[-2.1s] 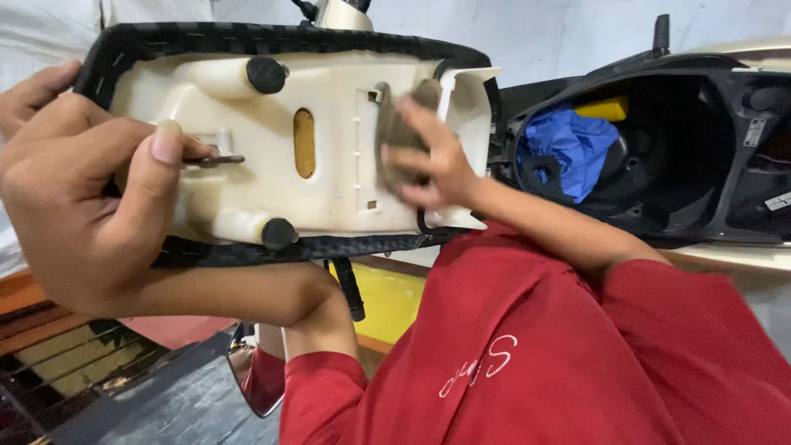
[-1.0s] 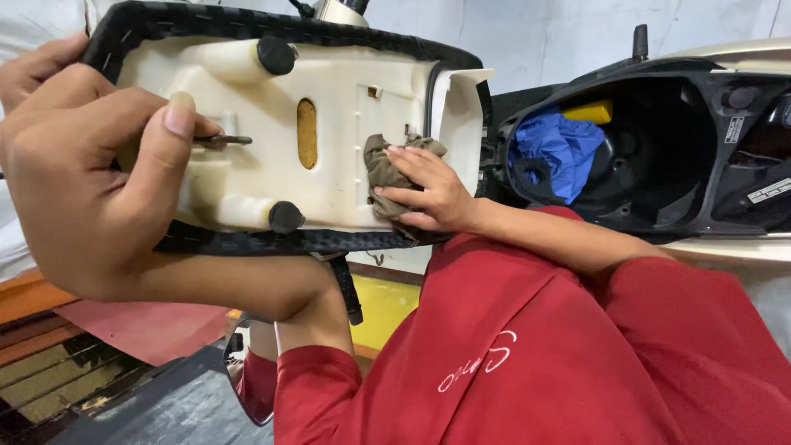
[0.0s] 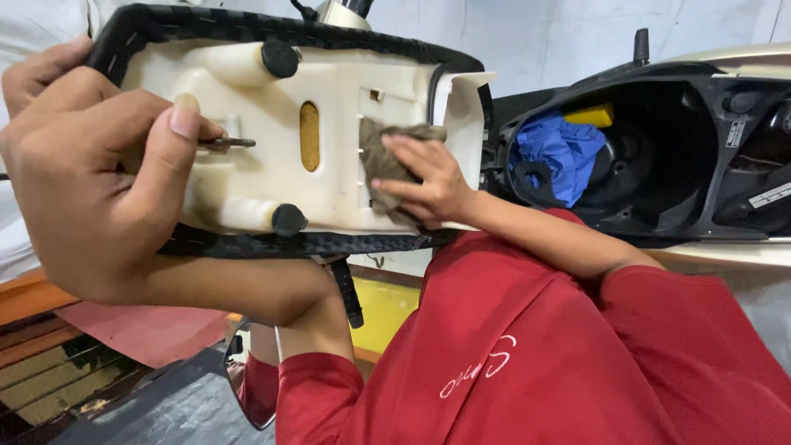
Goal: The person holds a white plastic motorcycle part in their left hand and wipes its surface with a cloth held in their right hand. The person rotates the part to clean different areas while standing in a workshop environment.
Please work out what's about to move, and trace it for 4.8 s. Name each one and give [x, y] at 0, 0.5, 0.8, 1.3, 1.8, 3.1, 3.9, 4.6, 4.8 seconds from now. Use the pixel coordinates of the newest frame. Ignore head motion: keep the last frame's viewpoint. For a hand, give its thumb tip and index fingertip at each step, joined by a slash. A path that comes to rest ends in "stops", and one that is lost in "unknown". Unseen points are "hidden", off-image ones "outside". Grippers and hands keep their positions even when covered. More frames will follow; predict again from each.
olive-brown cloth: [393, 167] [396, 159] [394, 167] [398, 153] [399, 143] [404, 144] [398, 154] [375, 161] [369, 156]
motorcycle seat with white plastic underside: [292, 136] [295, 138] [295, 136] [290, 142] [294, 145] [283, 152] [289, 152] [247, 171] [251, 176]
left hand: [186, 122]/[199, 133] [198, 119]/[210, 131] [195, 118]/[208, 142] [186, 133]/[200, 144] [203, 158]/[211, 156] [175, 159]/[194, 155] [171, 138]/[185, 144] [144, 159]/[156, 149] [153, 157]/[163, 152]
right hand: [387, 202]/[375, 185] [395, 206]/[381, 189] [400, 215]/[379, 196] [399, 182]/[385, 161] [410, 173]/[389, 153] [403, 189]/[385, 170] [389, 187]/[382, 138] [369, 186]/[386, 133] [360, 175]/[374, 115]

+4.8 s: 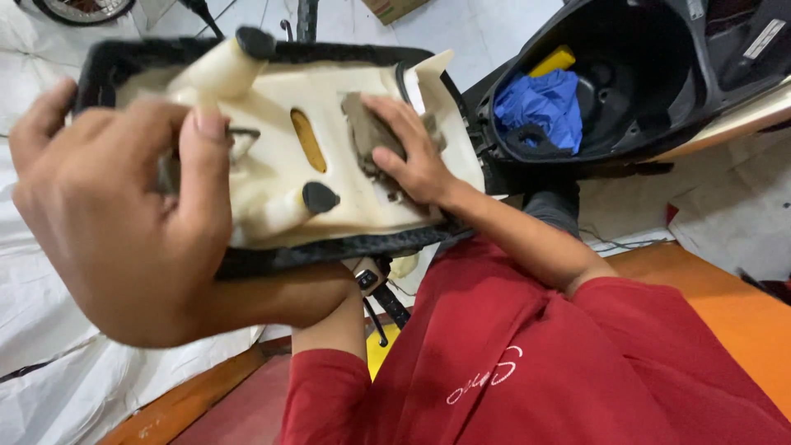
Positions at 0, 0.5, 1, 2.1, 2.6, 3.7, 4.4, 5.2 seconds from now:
olive-brown cloth: [376, 136] [380, 134] [388, 150] [378, 154] [378, 138] [386, 155] [383, 142] [394, 169]
motorcycle seat with white plastic underside: [287, 146] [297, 130] [302, 135] [253, 138] [243, 149] [263, 149] [279, 140] [279, 150]
left hand: [196, 143]/[201, 148] [196, 150]/[211, 136] [176, 130]/[210, 144] [178, 141]/[180, 149] [191, 142]/[181, 148] [208, 164]/[199, 152] [200, 142]/[194, 151] [194, 130]/[192, 145]
right hand: [374, 154]/[367, 98] [393, 172]/[386, 108] [398, 188]/[380, 128] [395, 177]/[369, 124] [382, 156]/[368, 112] [399, 178]/[370, 138] [402, 152]/[367, 122] [413, 190]/[380, 171]

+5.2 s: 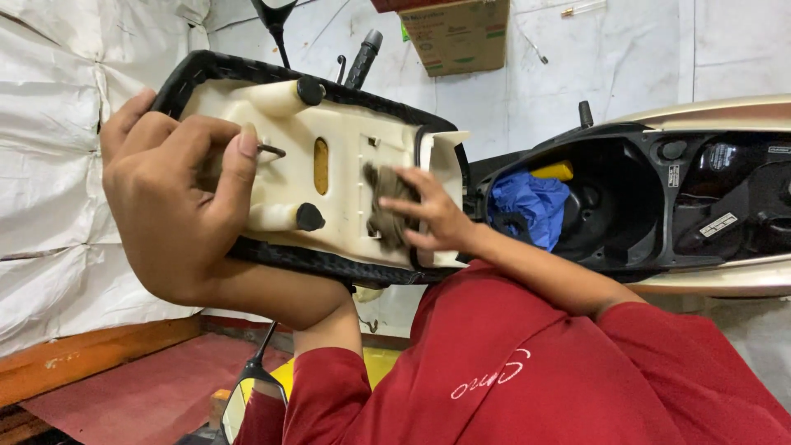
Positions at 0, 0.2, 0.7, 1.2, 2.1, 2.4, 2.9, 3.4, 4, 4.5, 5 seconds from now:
olive-brown cloth: [392, 206] [390, 171] [392, 153] [390, 165] [392, 160] [392, 170] [390, 166] [386, 154] [383, 202] stops
motorcycle seat with white plastic underside: [304, 166] [304, 167] [307, 165] [309, 161] [302, 169] [300, 170] [291, 176] [287, 181] [287, 179] [293, 188] [294, 174]
left hand: [246, 132]/[239, 141] [244, 133]/[232, 145] [227, 155]/[228, 143] [216, 152]/[216, 147] [220, 156]/[227, 160] [228, 158]/[226, 161] [219, 156]/[213, 156] [210, 157]/[216, 152] [225, 144]/[216, 142] [262, 166]/[236, 151] [228, 159]/[221, 151]
right hand: [403, 229]/[379, 204] [402, 192]/[381, 157] [398, 174]/[385, 137] [390, 196]/[379, 153] [391, 178]/[386, 145] [392, 187]/[382, 157] [400, 184]/[383, 152] [393, 171]/[377, 135] [391, 220]/[368, 193] [404, 221]/[375, 202] [405, 218]/[376, 198]

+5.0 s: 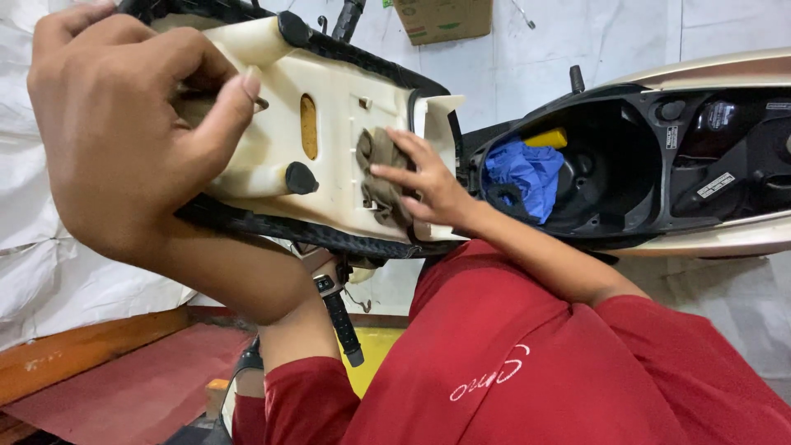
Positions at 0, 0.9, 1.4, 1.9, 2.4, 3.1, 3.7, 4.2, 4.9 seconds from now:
olive-brown cloth: [384, 176] [386, 169] [376, 163] [376, 194] [381, 191] [381, 154] [379, 213] [385, 206] [381, 146]
motorcycle seat with white plastic underside: [289, 127] [294, 123] [285, 127] [290, 143] [282, 144] [285, 146] [283, 153] [284, 142] [285, 151]
left hand: [214, 106]/[204, 98] [233, 75]/[214, 85] [201, 90]/[203, 81] [221, 112]/[219, 107] [207, 116]/[207, 113] [204, 113]/[209, 105] [233, 112]/[222, 113] [229, 116]/[219, 115] [229, 120]/[215, 130]
right hand: [402, 188]/[372, 166] [403, 184]/[373, 163] [391, 184]/[367, 154] [396, 214]/[365, 195] [405, 192]/[376, 181] [392, 170]/[372, 148] [404, 216]/[370, 208] [410, 208]/[376, 200] [392, 155]/[374, 137]

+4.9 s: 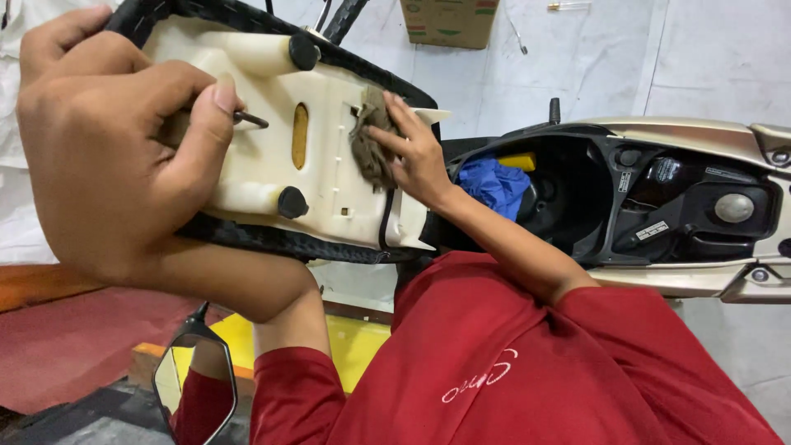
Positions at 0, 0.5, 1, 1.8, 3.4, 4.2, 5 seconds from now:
olive-brown cloth: [373, 138] [367, 157] [373, 177] [364, 169] [500, 195] [528, 201] [515, 208]
motorcycle seat with white plastic underside: [282, 136] [279, 130] [289, 129] [276, 120] [305, 122] stops
left hand: [228, 95]/[210, 102] [222, 121]/[211, 105] [242, 157]/[237, 84] [224, 111]/[213, 82] [258, 328]/[241, 289] [498, 194]/[488, 193] [500, 199]/[499, 184]
right hand: [383, 149]/[367, 128] [382, 169]/[358, 153] [392, 185]/[371, 174] [386, 182]/[360, 158] [537, 185]/[466, 177] [563, 198]/[512, 177] [549, 197]/[497, 187]

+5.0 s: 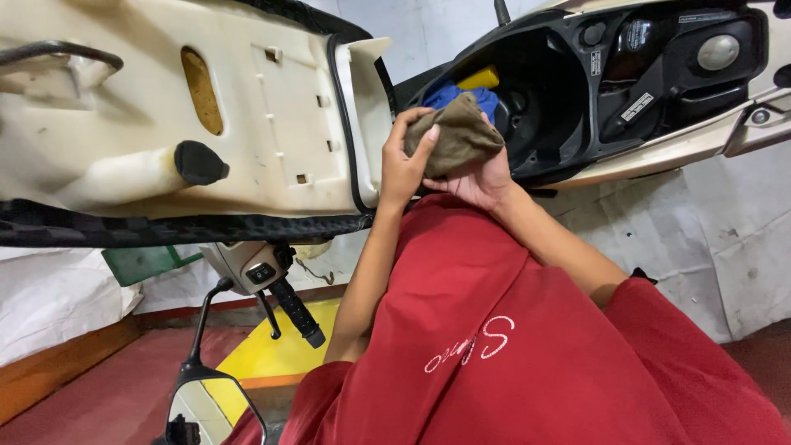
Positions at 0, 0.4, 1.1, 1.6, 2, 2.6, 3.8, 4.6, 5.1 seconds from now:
olive-brown cloth: [455, 136] [438, 118] [287, 52] [281, 102] [432, 72] [492, 106] [368, 106] [268, 109] [278, 136]
motorcycle seat with white plastic underside: [185, 111] [185, 111] [185, 111] [163, 103] [190, 107] [190, 107] [190, 107] [178, 114] [170, 118]
left hand: [434, 130]/[430, 114] [419, 128]/[403, 114] [137, 434]/outside [84, 366]/[44, 340] [344, 222]/[310, 196] [425, 118]/[457, 90] [457, 242]/[462, 186] unknown
right hand: [487, 112]/[433, 120] [444, 142]/[439, 126] [312, 103]/[303, 46] [306, 154]/[295, 99] [480, 74]/[425, 59] [517, 122]/[495, 84] [394, 86]/[346, 87] [278, 148]/[274, 97] [286, 184]/[288, 123]

